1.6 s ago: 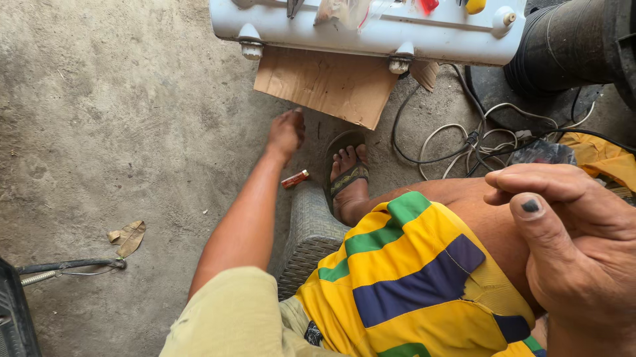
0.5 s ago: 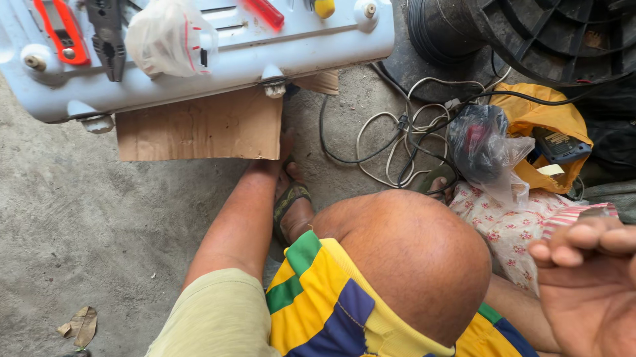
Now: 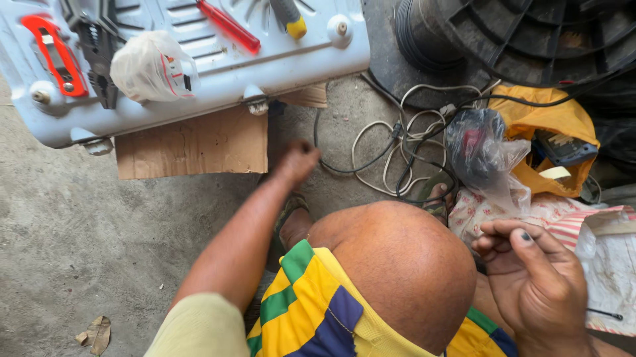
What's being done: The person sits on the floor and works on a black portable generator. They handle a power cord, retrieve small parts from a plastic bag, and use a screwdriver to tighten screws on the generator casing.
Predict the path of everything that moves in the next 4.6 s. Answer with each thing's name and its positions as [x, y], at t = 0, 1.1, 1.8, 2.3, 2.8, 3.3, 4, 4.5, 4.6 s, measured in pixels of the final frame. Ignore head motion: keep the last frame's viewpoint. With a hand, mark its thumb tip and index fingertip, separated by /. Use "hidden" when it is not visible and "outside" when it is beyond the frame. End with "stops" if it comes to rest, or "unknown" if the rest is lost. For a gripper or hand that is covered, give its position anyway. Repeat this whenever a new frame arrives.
clear plastic zip bag: [154, 67] [154, 67] [154, 67] [191, 73] [201, 84] [242, 79] [284, 95] [357, 201] [365, 218]
handful of small screws and parts: hidden hidden [300, 109] [250, 130] [237, 91] [250, 73] [294, 89] [357, 193] hidden
left hand: [317, 150]/[313, 152] [266, 35]/[310, 51] outside [204, 84]/[173, 66] [175, 69]/[180, 61] [219, 75]/[232, 66] [266, 101]/[238, 51] [342, 184]/[338, 157] [341, 191]/[344, 165]
right hand: [524, 235]/[502, 229] [333, 57]/[282, 48] [317, 77]/[285, 70] [249, 105]/[236, 111] [238, 56]/[227, 69] [256, 9]/[255, 29] [312, 85]/[314, 54] [385, 214]/[393, 202] [386, 234]/[398, 214]

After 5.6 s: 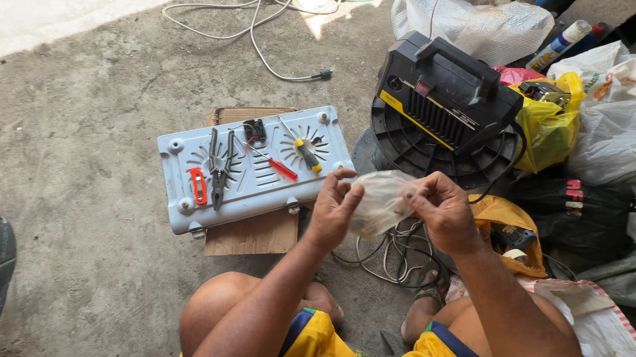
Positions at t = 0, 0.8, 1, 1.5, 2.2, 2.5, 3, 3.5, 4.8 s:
clear plastic zip bag: [381, 202] [400, 182] [409, 173] [424, 204] [438, 233] [379, 225] [435, 253] [370, 219] [432, 240]
small orange tube-shaped part: hidden hidden hidden [267, 297] [267, 297] [268, 282] [269, 259] [227, 233] hidden
left hand: [358, 189]/[357, 178] [386, 189]/[385, 174] [390, 168]/[387, 165] [389, 138]/[389, 144] [272, 294]/[261, 296] [232, 298]/[231, 295] [268, 273]/[263, 263] [219, 248]/[218, 239] [395, 226]/[399, 216]
right hand: [412, 194]/[416, 190] [425, 182]/[427, 183] [442, 167]/[439, 173] [443, 174]/[440, 177] [464, 238]/[465, 240] [406, 225]/[406, 220] [453, 249]/[455, 245] [389, 234]/[379, 222] [436, 232]/[434, 225]

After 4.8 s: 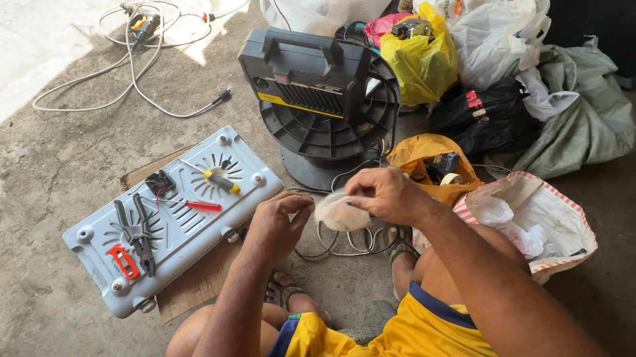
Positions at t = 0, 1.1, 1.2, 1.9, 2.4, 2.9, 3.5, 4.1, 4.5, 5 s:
clear plastic zip bag: [341, 212] [333, 205] [333, 206] [331, 210] [325, 194] [323, 195] [320, 199] [322, 200] [318, 202] [320, 207]
small orange tube-shaped part: hidden [328, 211] [328, 211] [324, 216] [322, 200] [320, 198] [311, 204] [313, 205] [310, 206] [312, 213]
left hand: [312, 212]/[314, 202] [319, 195]/[323, 194] [320, 195]/[323, 194] [323, 193]/[326, 189] [304, 175]/[313, 177] [305, 177]/[311, 179] [306, 178]/[309, 178] [313, 186]/[312, 183] [305, 185]/[305, 183] [310, 189]/[310, 186]
right hand: [350, 200]/[346, 194] [353, 191]/[343, 181] [351, 190]/[343, 184] [340, 199]/[335, 195] [336, 167]/[330, 171] [332, 177]/[327, 176] [328, 180]/[325, 180] [326, 187]/[325, 186] [326, 186]/[326, 184] [323, 190]/[323, 188]

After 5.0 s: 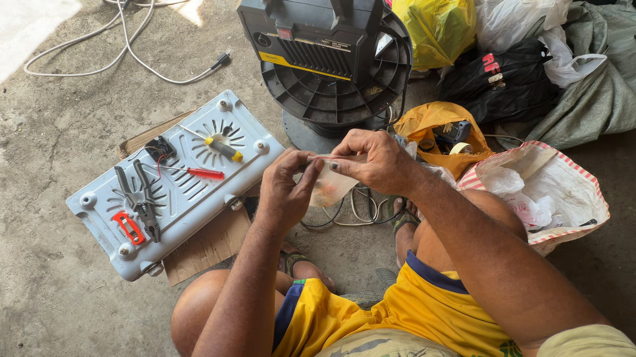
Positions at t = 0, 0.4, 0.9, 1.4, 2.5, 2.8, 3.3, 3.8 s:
clear plastic zip bag: [331, 182] [325, 177] [325, 180] [333, 184] [356, 180] [355, 197] [387, 145] [308, 197]
small orange tube-shaped part: [324, 190] [317, 184] [319, 189] [329, 191] [351, 187] [349, 202] [331, 208] [314, 212]
left hand: [320, 163]/[320, 159] [311, 159]/[309, 159] [315, 163]/[314, 164] [321, 167]/[318, 167] [331, 176]/[328, 174] [348, 185]/[344, 181] [293, 177]/[287, 166] [304, 179]/[297, 183]
right hand: [335, 164]/[334, 162] [338, 163]/[338, 163] [347, 160]/[349, 162] [350, 167]/[355, 168] [381, 167]/[382, 173] [363, 181]/[369, 181] [402, 153]/[405, 156] [369, 157]/[370, 154]

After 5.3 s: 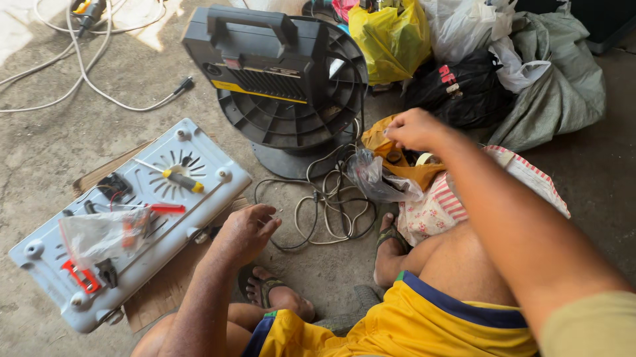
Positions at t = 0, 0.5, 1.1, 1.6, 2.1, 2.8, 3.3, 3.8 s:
black portable generator: [256, 58] [256, 58] [256, 58] [256, 58] [281, 5] [292, 47] [294, 73] [281, 95]
black power cord: [293, 247] [298, 246] [377, 198] [390, 157] [299, 221] stops
left hand: [279, 221]/[273, 212] [288, 202]/[280, 192] [317, 204]/[313, 205] [189, 68]/[198, 79] [226, 21]/[232, 70] [206, 90]/[237, 103] [228, 121]/[239, 130] [233, 132]/[241, 135]
right hand: [386, 135]/[388, 139] [340, 213]/[343, 197] [377, 157]/[374, 163] [385, 77]/[383, 92] [359, 63]/[337, 95] [346, 68]/[334, 83] [355, 106]/[343, 111] [352, 129]/[347, 140]

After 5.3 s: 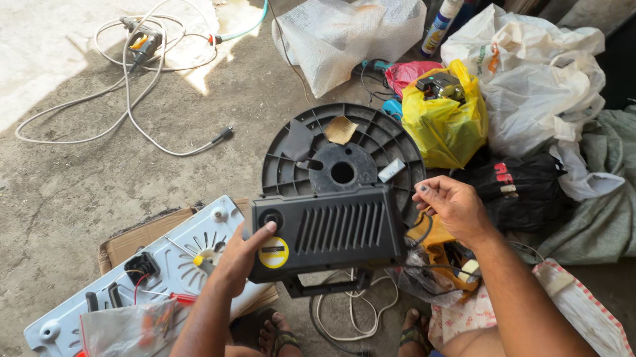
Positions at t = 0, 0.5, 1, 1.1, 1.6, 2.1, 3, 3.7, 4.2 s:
black portable generator: [326, 236] [320, 243] [313, 244] [315, 244] [324, 240] [328, 237] [321, 244] [318, 240] [323, 241]
small silver screw: hidden hidden hidden [273, 168] [331, 303] [317, 196] [277, 194] [264, 200] [318, 203]
left hand: [270, 225]/[270, 222] [278, 229]/[250, 230] [275, 228]/[247, 234] [275, 228]/[248, 235] [277, 227]/[239, 224] [283, 235]/[242, 221] [279, 258]/[248, 213] stops
right hand: [420, 188]/[416, 191] [286, 175]/[287, 169] [273, 166]/[276, 163] [277, 168]/[279, 165] [335, 303]/[335, 298] [321, 199]/[324, 197] [279, 192]/[282, 189] [268, 198]/[272, 193] [321, 203]/[323, 198]

